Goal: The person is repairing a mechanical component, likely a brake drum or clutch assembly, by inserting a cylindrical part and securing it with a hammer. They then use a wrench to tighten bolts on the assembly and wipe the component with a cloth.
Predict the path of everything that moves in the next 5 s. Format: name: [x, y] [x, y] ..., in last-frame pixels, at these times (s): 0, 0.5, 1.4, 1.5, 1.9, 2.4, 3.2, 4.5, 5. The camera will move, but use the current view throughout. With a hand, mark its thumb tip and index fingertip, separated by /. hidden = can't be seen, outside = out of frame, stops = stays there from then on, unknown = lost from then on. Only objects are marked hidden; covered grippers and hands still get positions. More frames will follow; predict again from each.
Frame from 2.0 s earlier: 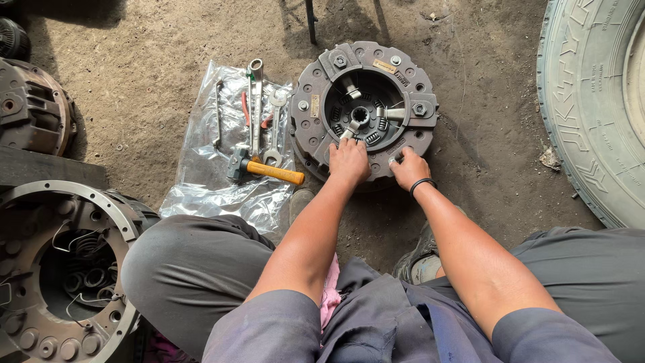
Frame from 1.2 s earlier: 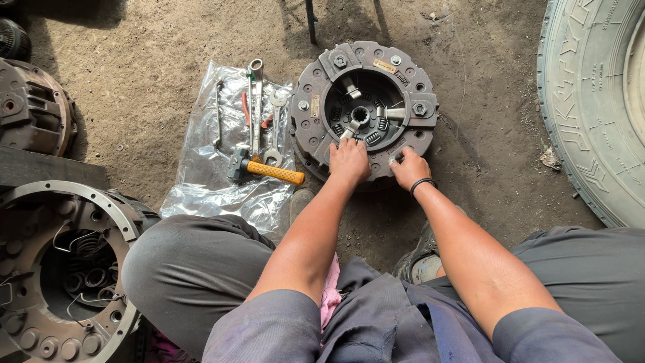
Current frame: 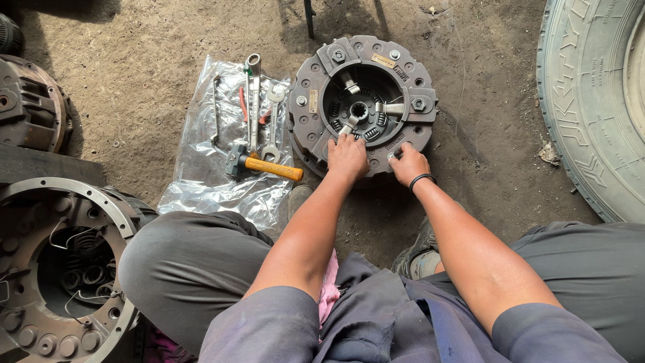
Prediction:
steel shaft with gear end: hidden hidden hidden [266, 29] [266, 29] [266, 29] [238, 25] [458, 48] [478, 62]
left hand: [362, 158]/[358, 145] [360, 157]/[358, 146] [374, 148]/[374, 126] [373, 148]/[374, 124] [353, 139]/[346, 117] [279, 59]/[266, 59] [270, 51]/[264, 58] [394, 127]/[389, 108] [420, 114]/[403, 59]
right hand: [391, 159]/[399, 153] [391, 159]/[399, 153] [390, 162]/[398, 156] [389, 163]/[398, 157] [381, 156]/[388, 152] [358, 128]/[362, 127] [361, 140]/[363, 137] outside [556, 16]/[501, 9]

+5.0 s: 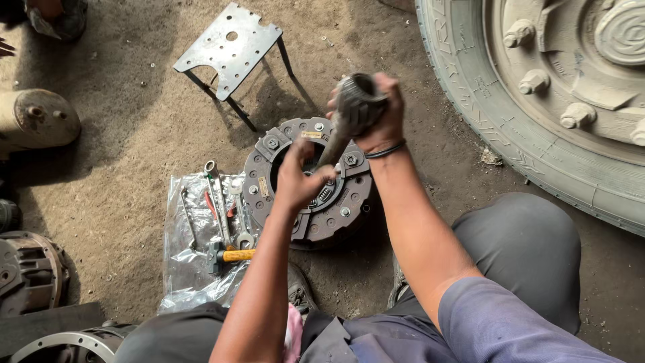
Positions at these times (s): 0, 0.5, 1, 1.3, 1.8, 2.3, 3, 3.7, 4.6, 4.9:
steel shaft with gear end: [348, 121] [294, 147] [278, 157] [278, 161] [285, 159] [294, 163] stops
left hand: [335, 169]/[305, 132] [293, 124]/[291, 105] [266, 135]/[273, 120] [268, 144]/[273, 126] [279, 136]/[272, 117] [291, 139]/[292, 124] [290, 144]/[289, 132] [285, 139]/[287, 132] stops
right hand: [385, 72]/[347, 80] [302, 118]/[286, 116] [278, 129]/[264, 125] [276, 134]/[263, 132] [283, 127]/[274, 131] [298, 132]/[289, 138] [296, 138]/[290, 146] [299, 137]/[294, 136] [294, 135]/[291, 138] [295, 138]/[292, 145]

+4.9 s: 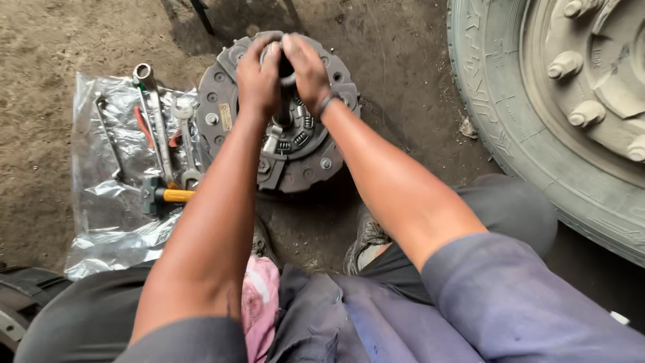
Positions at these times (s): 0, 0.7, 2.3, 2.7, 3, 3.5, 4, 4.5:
steel shaft with gear end: [286, 83] [283, 82] [286, 84] [287, 84] [285, 109] [285, 109] [284, 82] [288, 13]
left hand: [275, 46]/[278, 37] [284, 33]/[290, 52] [271, 22]/[277, 41] [250, 69]/[267, 61] [264, 85]/[276, 78] [290, 106]/[290, 83] [305, 87]/[279, 63] [316, 31]/outside
right hand: [292, 47]/[284, 57] [288, 24]/[283, 39] [293, 33]/[287, 37] [258, 13]/[274, 11] [228, 50]/[246, 7] [243, 51]/[264, 36] [285, 47]/[275, 42] outside

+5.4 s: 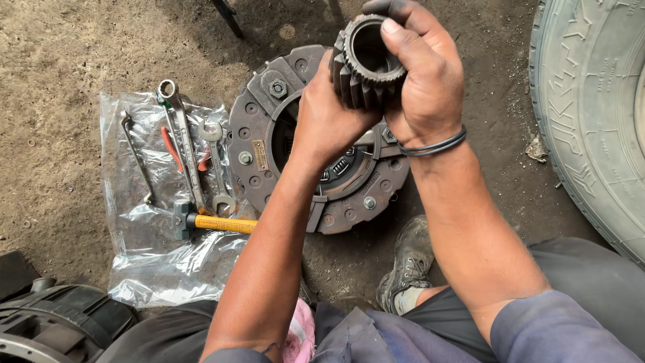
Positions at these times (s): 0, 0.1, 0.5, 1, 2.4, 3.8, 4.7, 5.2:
steel shaft with gear end: [363, 83] [361, 84] [357, 83] [353, 84] [339, 147] [341, 136] [344, 137] [377, 222]
yellow-handled hammer: [217, 223] [217, 223] [217, 223] [217, 223] hidden hidden [209, 203] [306, 209]
left hand: [386, 98]/[354, 50] [383, 99]/[353, 50] [378, 102]/[349, 58] [374, 102]/[348, 59] [366, 168]/[341, 120] [346, 159]/[327, 112] [205, 188]/[192, 197] [320, 167]/[282, 150]
right hand: [392, 24]/[373, 7] [389, 28]/[370, 12] [380, 30]/[363, 13] [372, 36]/[357, 20] [357, 133]/[339, 120] [357, 120]/[340, 107] [362, 112]/[346, 95] [392, 156]/[373, 138]

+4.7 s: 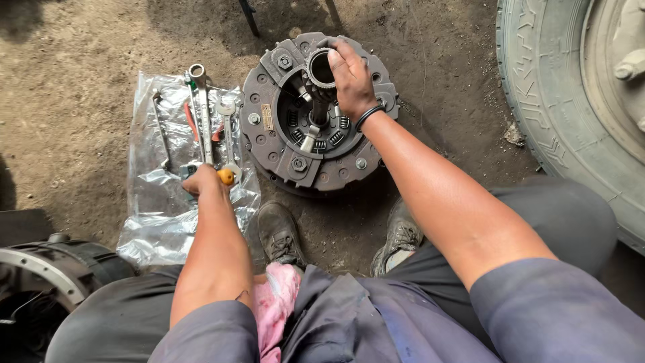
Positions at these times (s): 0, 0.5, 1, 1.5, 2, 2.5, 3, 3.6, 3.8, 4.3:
steel shaft with gear end: [321, 86] [334, 97] [334, 97] [324, 105] stops
yellow-handled hammer: [214, 177] [274, 36] [419, 117] [376, 125] [365, 117] [349, 92] [352, 83] [359, 104] [353, 74] [356, 72]
left hand: [212, 167]/[200, 177] [294, 58]/[268, 46] [289, 64]/[288, 46] [331, 114]/[300, 63] [331, 112]/[304, 63] [332, 112]/[306, 64] [332, 109]/[304, 64] [329, 111]/[301, 65] stops
right hand: [331, 55]/[321, 49] [327, 7]/[324, 23] [382, 96]/[386, 93] [350, 111]/[360, 102] [342, 103]/[358, 99] [324, 69]/[342, 56] [332, 73]/[351, 31] [335, 84]/[357, 67] [337, 60]/[355, 41] [334, 58]/[358, 33]

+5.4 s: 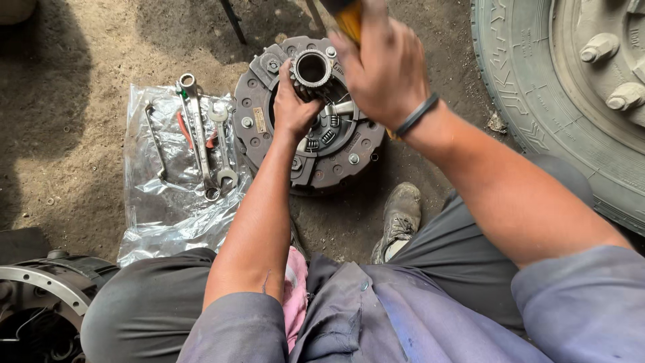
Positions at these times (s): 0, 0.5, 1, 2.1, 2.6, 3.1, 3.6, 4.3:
yellow-handled hammer: [355, 35] [350, 27] [338, 48] [341, 65] [344, 78] [339, 62] [381, 105] [311, 132]
left hand: [322, 97]/[290, 57] [322, 97]/[290, 57] [323, 97]/[291, 57] [320, 98]/[289, 57] [325, 98]/[289, 59] [321, 97]/[287, 60] [296, 122]/[281, 111] [321, 140]/[324, 137]
right hand: [336, 41]/[353, 26] [330, 27]/[348, 12] [318, 38]/[336, 29] [326, 60]/[340, 43] [337, 87]/[356, 73] [329, 70]/[345, 52] [364, 86]/[366, 90] [319, 121]/[319, 143]

